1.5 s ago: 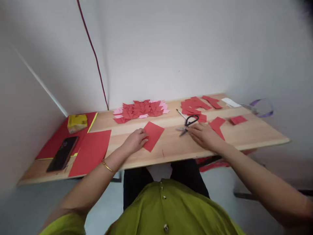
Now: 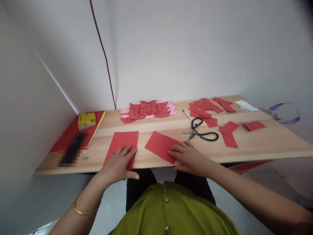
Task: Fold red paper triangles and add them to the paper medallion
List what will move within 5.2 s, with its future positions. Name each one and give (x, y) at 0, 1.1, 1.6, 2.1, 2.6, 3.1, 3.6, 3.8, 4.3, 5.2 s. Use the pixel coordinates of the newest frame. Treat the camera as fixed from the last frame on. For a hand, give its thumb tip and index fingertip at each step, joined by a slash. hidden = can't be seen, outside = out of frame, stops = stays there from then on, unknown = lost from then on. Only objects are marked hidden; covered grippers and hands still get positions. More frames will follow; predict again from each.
small red paper sheets: (162, 146) (103, 137) (106, 138) stops
red paper sheet: (122, 149) (151, 146) (156, 149) (164, 140) (163, 144) (164, 146) (165, 146) (165, 146) (162, 143) (155, 128)
left hand: (139, 178)/(136, 149) (102, 134)/(100, 132) (129, 138)/(126, 136) (135, 131)/(135, 136) (150, 140)/(153, 138) (153, 140)/(154, 137) (154, 140)/(153, 137) (151, 139)/(152, 136) (150, 137)/(150, 134) (144, 124)/(142, 124)
right hand: (175, 169)/(168, 154) (163, 173)/(154, 153) (173, 158)/(165, 154) (183, 150)/(174, 145) (177, 148)/(176, 146) (175, 145)/(174, 140) (178, 137)/(179, 141) (178, 137)/(177, 139) (175, 131)/(174, 135) (168, 120)/(167, 122)

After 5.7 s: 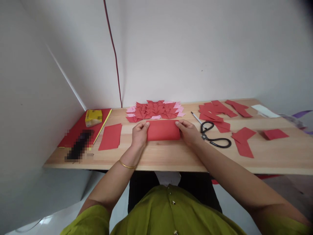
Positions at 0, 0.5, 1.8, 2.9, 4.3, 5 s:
left hand: (150, 123)/(151, 124) (149, 123)/(148, 126) (152, 124)/(148, 122) (163, 121)/(163, 122) (160, 156)/(165, 138) (152, 153)/(158, 139)
right hand: (176, 123)/(175, 124) (177, 122)/(175, 124) (174, 123)/(175, 119) (169, 132)/(171, 126) (171, 148)/(171, 137) (171, 146)/(173, 134)

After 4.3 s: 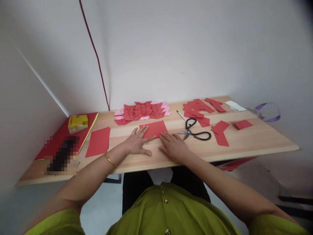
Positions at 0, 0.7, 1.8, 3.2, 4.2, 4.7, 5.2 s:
red paper sheet: (154, 129) (152, 131) (153, 131) (152, 131) (151, 135) stops
black-handled scissors: (190, 132) (190, 132) (190, 131) (171, 133) (168, 135) (168, 138) (165, 138)
left hand: (150, 155)/(154, 138) (142, 154)/(147, 140) (157, 131)/(153, 124) (157, 131)/(161, 130) (154, 135)/(157, 129) stops
right hand: (160, 147)/(159, 136) (159, 144)/(161, 133) (187, 134)/(192, 132) (170, 136)/(171, 135) (169, 138)/(168, 137) (167, 140)/(169, 141) (165, 141)/(167, 142)

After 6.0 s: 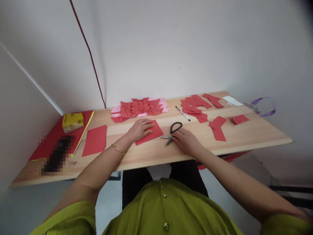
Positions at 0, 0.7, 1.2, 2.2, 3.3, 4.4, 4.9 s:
black-handled scissors: (173, 135) (169, 135) (171, 133) (167, 131) (158, 137) (150, 142) (148, 145)
right hand: (173, 137)/(174, 137) (169, 137)/(170, 137) (171, 136)/(172, 136) (167, 133)/(167, 134) (158, 139)/(158, 140) (151, 143)/(151, 145) (148, 147)/(149, 148)

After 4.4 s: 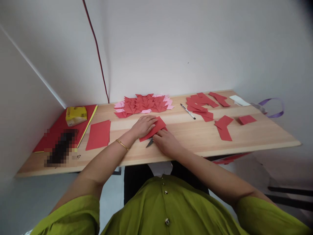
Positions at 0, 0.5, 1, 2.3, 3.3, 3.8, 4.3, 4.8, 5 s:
red paper sheet: (154, 128) (155, 129) (153, 128) (147, 123) (174, 101) (162, 109) (159, 110) (153, 109) (157, 110)
black-handled scissors: (154, 138) (152, 141) (180, 133) (202, 114) stops
left hand: (155, 125)/(158, 120) (155, 125)/(158, 119) (158, 132)/(159, 122) (148, 122)/(143, 115) (113, 137)/(106, 129) (128, 117)/(122, 110) unknown
right hand: (156, 140)/(155, 141) (153, 144)/(153, 145) (182, 136)/(179, 137) (151, 121)/(149, 121) (179, 98)/(177, 96) (167, 106)/(163, 103) (169, 100)/(167, 107) (163, 109)/(167, 115) (165, 106)/(167, 111)

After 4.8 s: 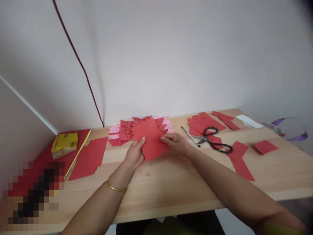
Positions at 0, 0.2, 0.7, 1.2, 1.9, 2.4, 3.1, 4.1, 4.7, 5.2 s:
red paper sheet: (150, 138) (155, 140) (148, 135) (146, 134) (145, 134) (145, 135) (139, 134) (138, 134) (144, 137) (145, 137)
left hand: (147, 138)/(149, 134) (151, 141)/(153, 137) (144, 137)/(146, 132) (142, 137)/(143, 130) (150, 142)/(147, 136) (151, 142)/(148, 138) (147, 139)/(144, 136) (147, 139)/(144, 135) (155, 145)/(152, 139) (156, 145)/(154, 140)
right hand: (161, 139)/(168, 145) (164, 135)/(166, 140) (171, 132)/(168, 129) (162, 144)/(160, 144) (163, 139)/(164, 139) (161, 140)/(162, 144) (158, 145)/(157, 145) (158, 147)/(158, 147) (160, 142)/(161, 147) (161, 141)/(163, 147)

